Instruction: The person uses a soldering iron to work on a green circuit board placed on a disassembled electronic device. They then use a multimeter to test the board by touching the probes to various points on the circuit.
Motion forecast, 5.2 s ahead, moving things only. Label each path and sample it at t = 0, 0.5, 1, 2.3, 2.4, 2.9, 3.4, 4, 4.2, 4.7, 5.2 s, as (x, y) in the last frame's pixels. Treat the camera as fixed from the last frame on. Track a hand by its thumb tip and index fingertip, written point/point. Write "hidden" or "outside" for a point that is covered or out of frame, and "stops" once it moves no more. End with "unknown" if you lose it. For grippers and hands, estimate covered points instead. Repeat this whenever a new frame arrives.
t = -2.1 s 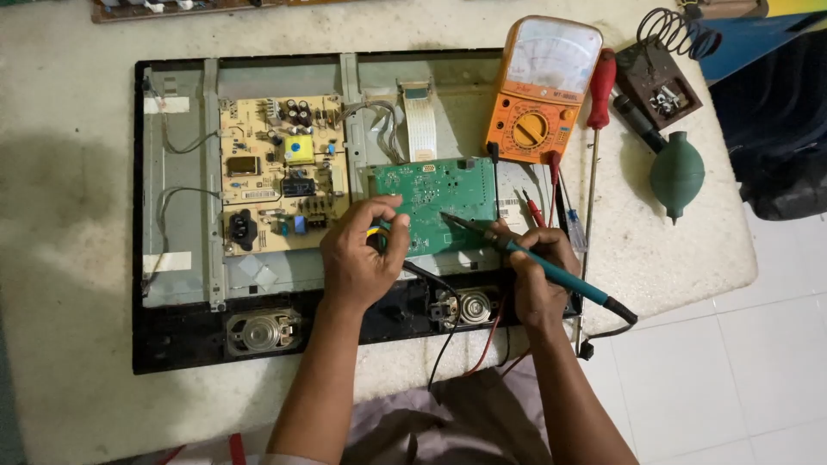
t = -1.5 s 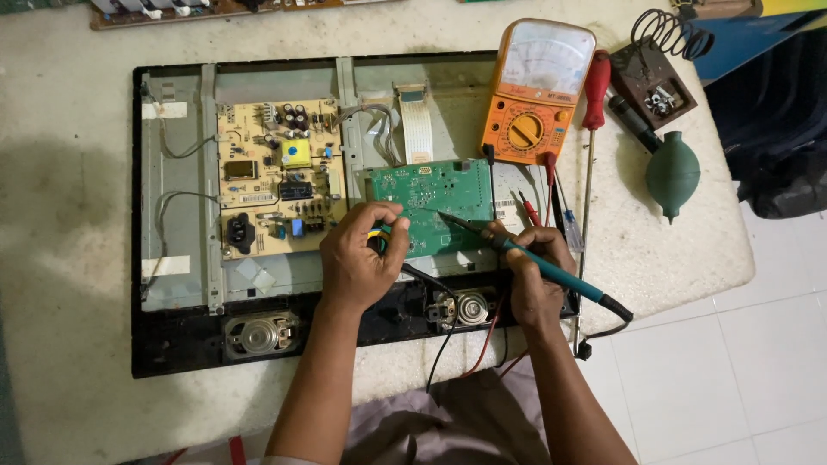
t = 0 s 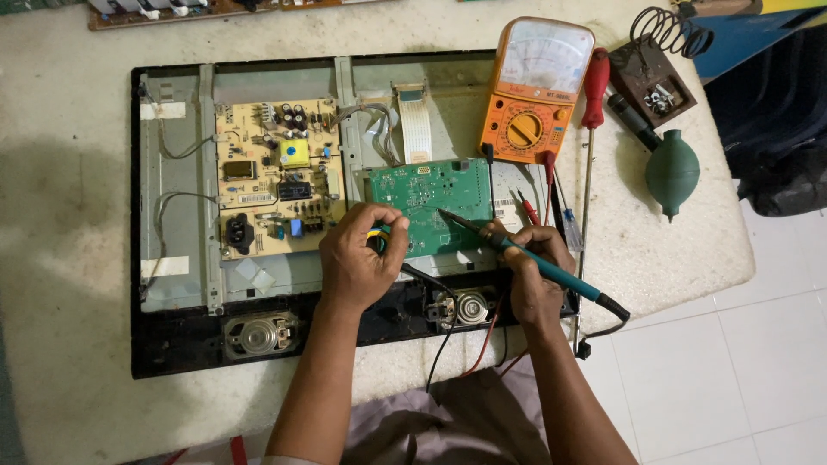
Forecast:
teal soldering iron: (538, 264) (526, 277) (513, 284) stops
yellow spool of solder wire: (375, 238) (351, 242) (345, 270) stops
left hand: (403, 218)/(395, 225) (376, 218)/(373, 223) (368, 245)/(364, 252) stops
right hand: (503, 245)/(508, 239) (489, 259)/(498, 245) (475, 272)/(482, 264) stops

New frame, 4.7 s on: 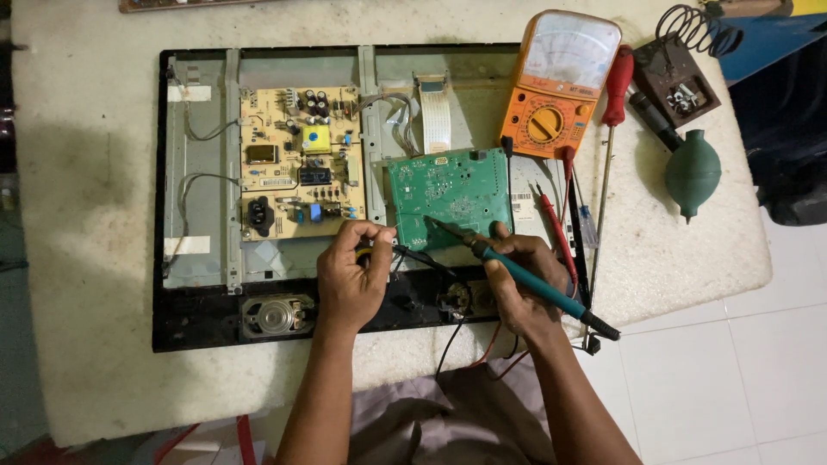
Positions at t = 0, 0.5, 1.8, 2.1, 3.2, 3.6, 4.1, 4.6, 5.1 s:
right hand: (490, 260)/(497, 252) (487, 259)/(492, 253) (476, 262)/(482, 254) (478, 263)/(484, 255) (473, 267)/(478, 259) (486, 266)/(490, 260) stops

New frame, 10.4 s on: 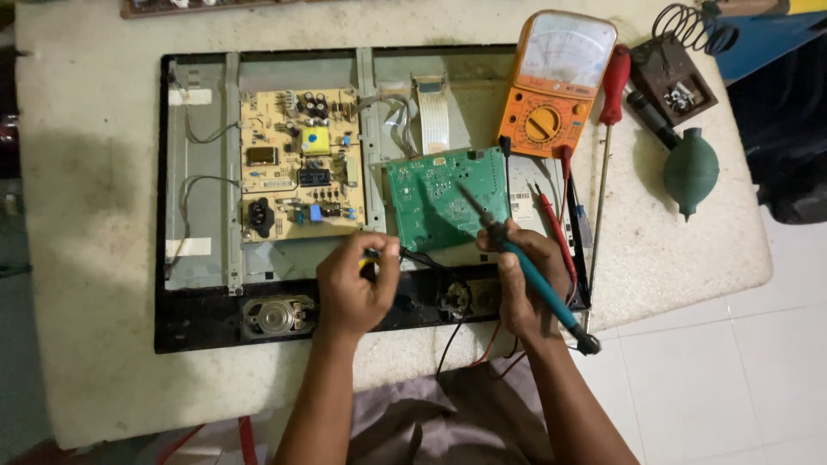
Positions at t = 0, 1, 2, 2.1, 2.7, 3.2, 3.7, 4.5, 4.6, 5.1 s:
yellow spool of solder wire: (367, 266) (416, 267) stops
left hand: (398, 246)/(391, 252) (448, 261)/(454, 251) stops

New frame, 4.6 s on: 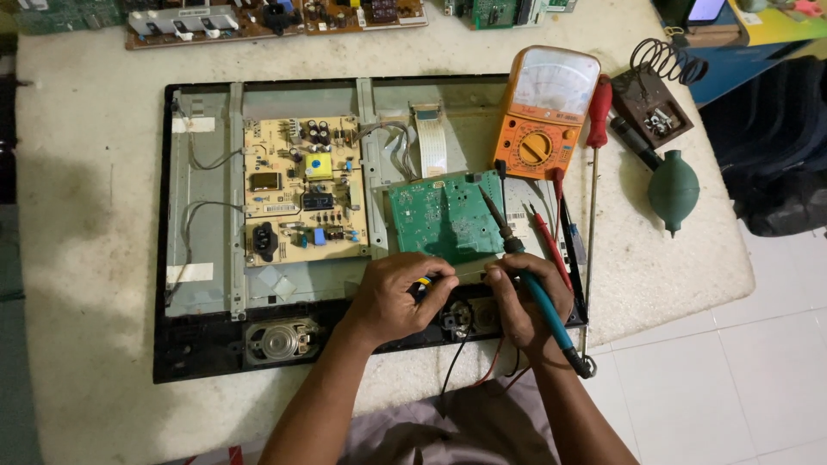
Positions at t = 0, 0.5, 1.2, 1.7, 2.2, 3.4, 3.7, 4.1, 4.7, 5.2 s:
teal soldering iron: (534, 284) (534, 285) (533, 283) (534, 287) (534, 285) (519, 264) (519, 266) (516, 266) stops
yellow spool of solder wire: (421, 284) (422, 285) (422, 285) (415, 283) (405, 291) (385, 281) (366, 279) hidden hidden hidden
left hand: (455, 280)/(455, 270) (455, 279)/(456, 269) (454, 280)/(455, 271) (455, 278)/(451, 272) (438, 279)/(438, 273) (369, 248)/(380, 245) (377, 247)/(383, 246) (386, 249)/(386, 237) stops
right hand: (497, 272)/(509, 256) (493, 271)/(506, 257) (495, 271)/(507, 257) (497, 272)/(508, 257) (497, 274)/(506, 256) (492, 248)/(494, 239) (488, 248)/(490, 239) (490, 246)/(493, 240) (489, 246)/(491, 239) (483, 244)/(485, 237)

